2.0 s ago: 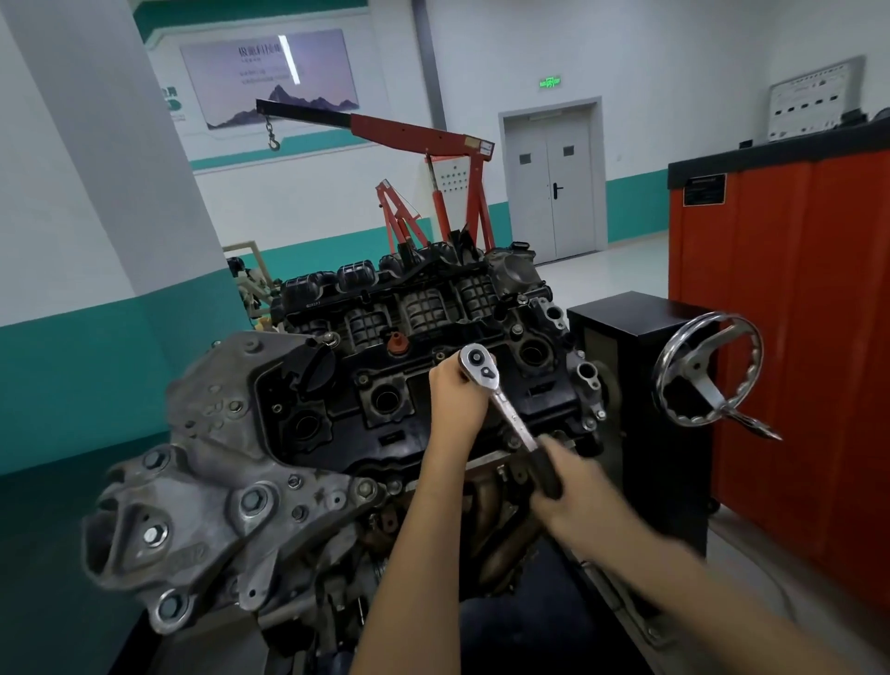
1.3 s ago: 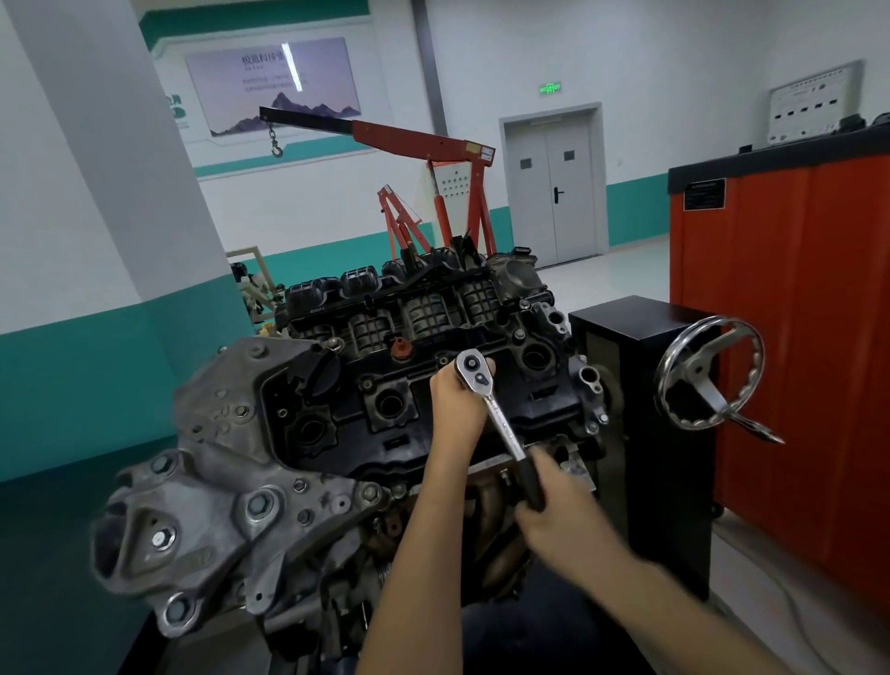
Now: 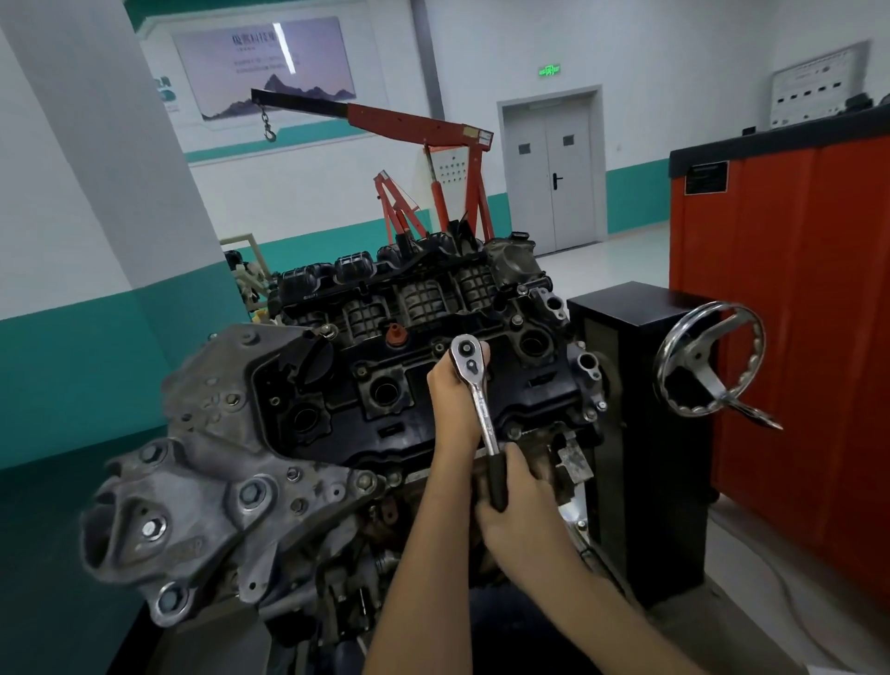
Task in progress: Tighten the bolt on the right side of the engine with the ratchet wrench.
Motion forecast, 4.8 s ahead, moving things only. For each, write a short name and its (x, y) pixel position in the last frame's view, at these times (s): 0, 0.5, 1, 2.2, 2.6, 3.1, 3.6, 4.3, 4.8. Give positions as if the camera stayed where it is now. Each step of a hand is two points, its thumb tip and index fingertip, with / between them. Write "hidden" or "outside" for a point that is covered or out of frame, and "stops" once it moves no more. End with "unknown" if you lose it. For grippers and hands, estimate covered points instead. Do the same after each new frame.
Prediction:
chrome ratchet wrench with black grip and socket extension: (484, 418) (536, 387) (546, 369) (488, 421) (532, 381) (540, 379) (487, 420) (488, 417) (551, 380)
left hand: (484, 351)/(485, 372) (481, 357)/(496, 364) (481, 358)/(490, 373) (485, 351)/(477, 376) (475, 359)/(492, 365) (480, 361)/(492, 372) (485, 352)/(477, 377) (483, 351)/(485, 374) (505, 336)/(509, 330)
right hand: (479, 500)/(476, 470) (576, 442)/(563, 421) (595, 410)/(575, 388) (482, 501)/(479, 458) (576, 419)/(564, 392) (589, 427)/(566, 405) (483, 504)/(479, 476) (467, 487)/(474, 489) (540, 414)/(563, 455)

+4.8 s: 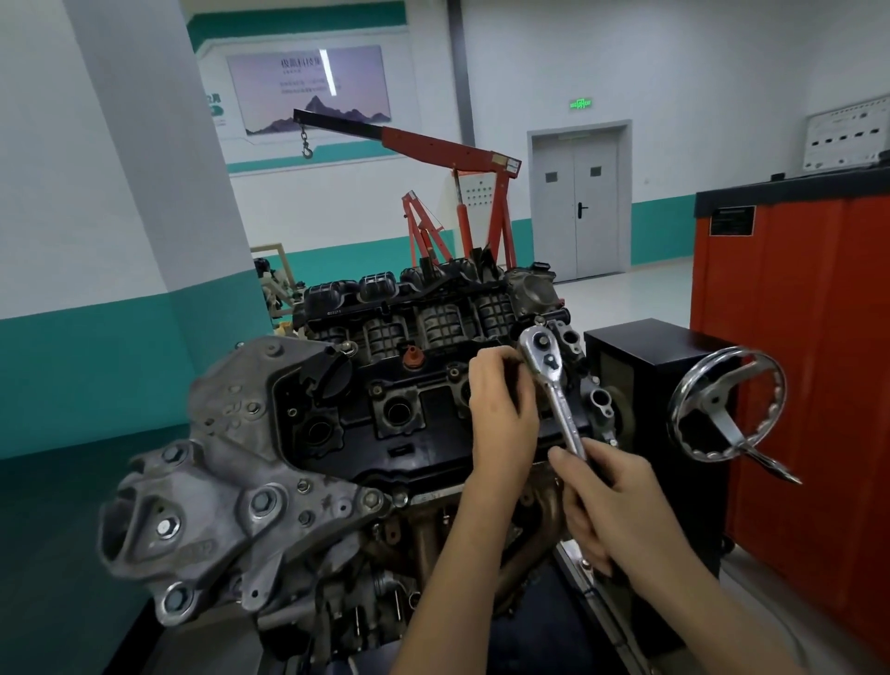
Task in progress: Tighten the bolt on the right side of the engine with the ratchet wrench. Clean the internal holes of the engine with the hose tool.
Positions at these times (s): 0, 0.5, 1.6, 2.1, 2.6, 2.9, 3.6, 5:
chrome ratchet wrench with black grip and socket extension: (563, 413) (590, 395) outside outside outside outside hidden hidden
flexible metal hose tool with dark handle: hidden hidden outside outside outside hidden hidden (527, 425)
left hand: (520, 368)/(524, 362) (480, 375)/(479, 386) outside outside unknown
right hand: (549, 450)/(570, 493) (597, 441)/(622, 512) outside outside unknown

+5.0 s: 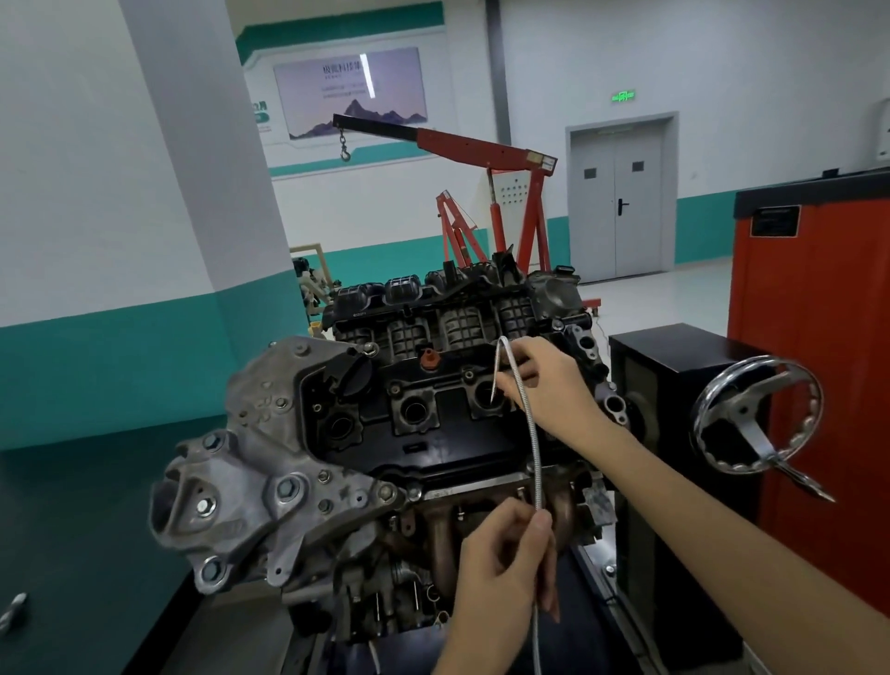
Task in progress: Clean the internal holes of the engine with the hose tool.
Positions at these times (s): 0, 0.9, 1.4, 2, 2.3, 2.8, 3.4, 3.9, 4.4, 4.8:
flexible metal hose tool with dark handle: (533, 429) (622, 390) (658, 396) (586, 435) (567, 439) (617, 428) (633, 404) (620, 417) (581, 417) (584, 421)
left hand: (544, 512)/(550, 548) (470, 451)/(481, 448) (477, 412)/(479, 402) (462, 422)/(469, 408) (461, 423)/(468, 409) (462, 423)/(468, 408) (463, 423)/(470, 408) (510, 375)/(512, 354) (498, 370)/(500, 366) (499, 364)/(499, 358)
right hand: (502, 375)/(502, 363) (582, 334)/(570, 364) (612, 331)/(602, 365) (536, 360)/(527, 392) (513, 362)/(504, 395) (554, 330)/(542, 366) (582, 324)/(567, 354) (564, 339)/(557, 375) (518, 338)/(514, 371) (522, 342)/(515, 375)

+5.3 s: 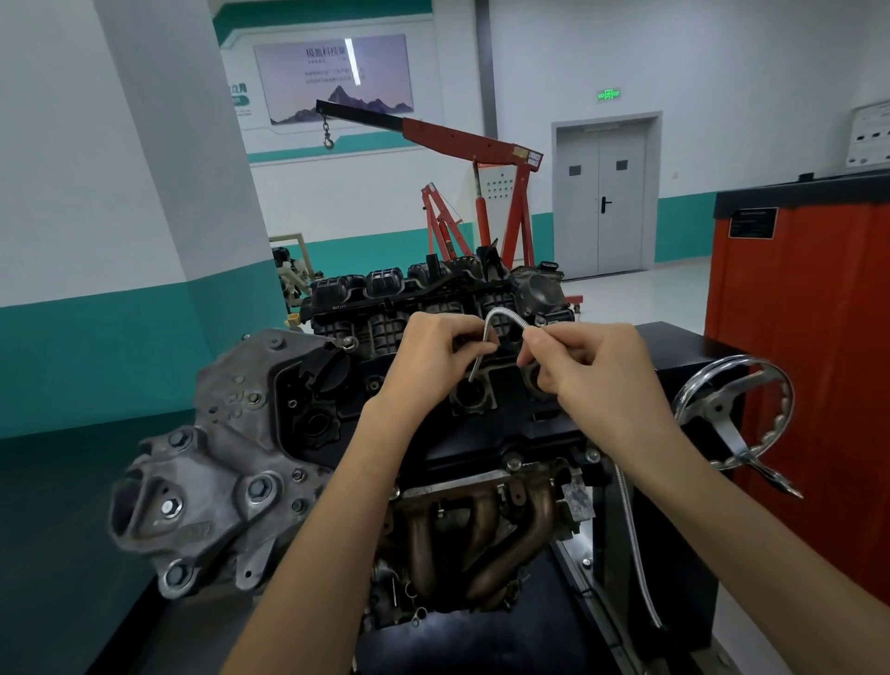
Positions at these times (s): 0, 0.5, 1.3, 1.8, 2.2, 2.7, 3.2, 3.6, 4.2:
flexible metal hose tool with dark handle: (591, 411) (596, 432) (546, 453) (559, 440) (578, 429) (611, 408) (556, 429) (553, 442) (582, 437)
left hand: (491, 343)/(493, 335) (493, 361)/(495, 350) (476, 380)/(481, 377) (481, 372)/(483, 369) (485, 360)/(486, 352) (494, 336)/(497, 323) (487, 371)/(486, 368) (485, 370)/(485, 370) (493, 361)/(493, 359)
right hand: (527, 325)/(519, 364) (534, 346)/(528, 387) (496, 380)/(491, 412) (507, 368)/(502, 401) (518, 352)/(512, 389) (547, 331)/(534, 369) (504, 357)/(496, 390) (506, 374)/(498, 407) (535, 366)/(526, 405)

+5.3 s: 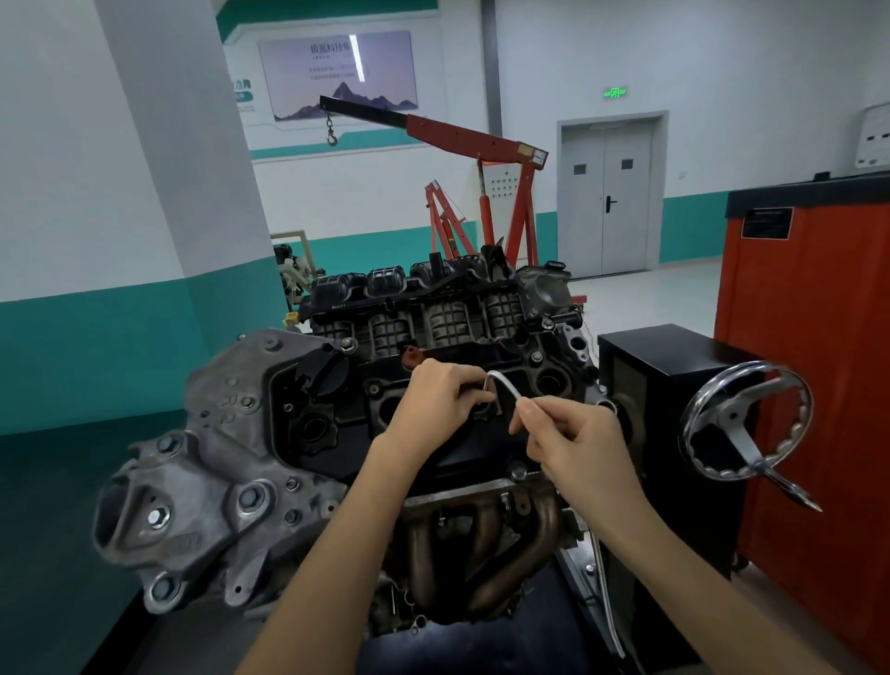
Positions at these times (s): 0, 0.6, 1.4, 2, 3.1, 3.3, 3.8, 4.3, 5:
flexible metal hose tool with dark handle: (570, 473) (601, 446) (613, 424) (595, 364) (572, 397) (587, 392) (592, 361) (552, 406) (571, 400)
left hand: (490, 390)/(493, 389) (498, 359)/(499, 355) (503, 364)/(504, 351) (489, 346)/(494, 341) (488, 365)/(492, 359) (487, 358)/(496, 342) (460, 341)/(476, 323) (482, 362)/(484, 350) (494, 345)/(496, 336)
right hand: (523, 399)/(513, 435) (543, 365)/(534, 411) (558, 358)/(546, 395) (519, 307)/(529, 349) (532, 348)/(524, 379) (521, 343)/(532, 372) (544, 328)/(545, 368) (506, 362)/(512, 393) (525, 351)/(522, 380)

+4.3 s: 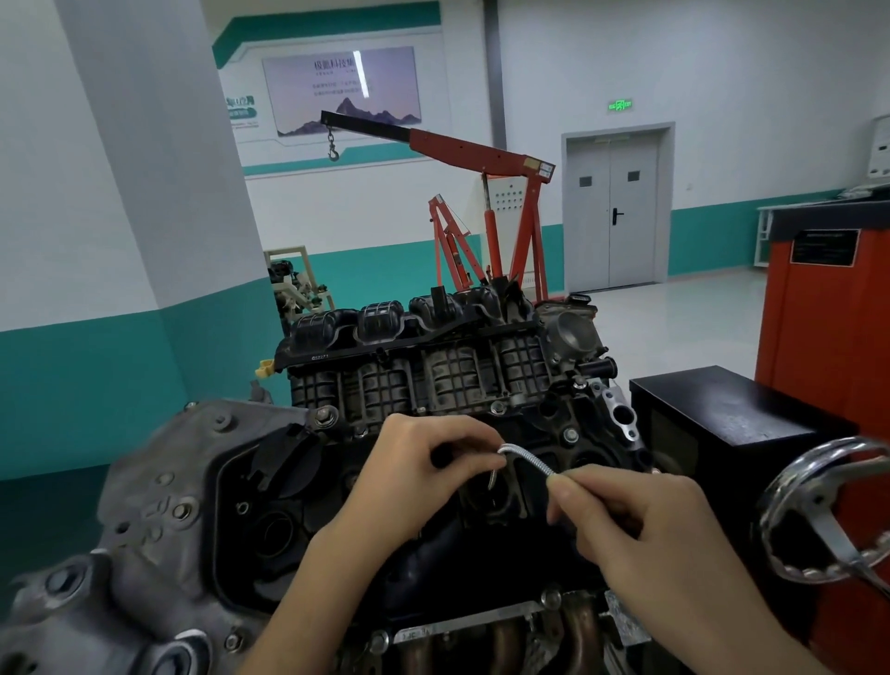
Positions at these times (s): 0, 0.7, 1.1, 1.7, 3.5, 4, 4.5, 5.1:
flexible metal hose tool with dark handle: (612, 550) (652, 565) (647, 541) (630, 580) hidden hidden hidden (669, 564)
left hand: (502, 460)/(504, 440) (520, 445)/(522, 428) (511, 440)/(513, 426) (512, 465)/(514, 448) unknown
right hand: (542, 481)/(552, 535) (580, 494)/(574, 538) (566, 471)/(568, 521) (559, 518)/(561, 578) unknown

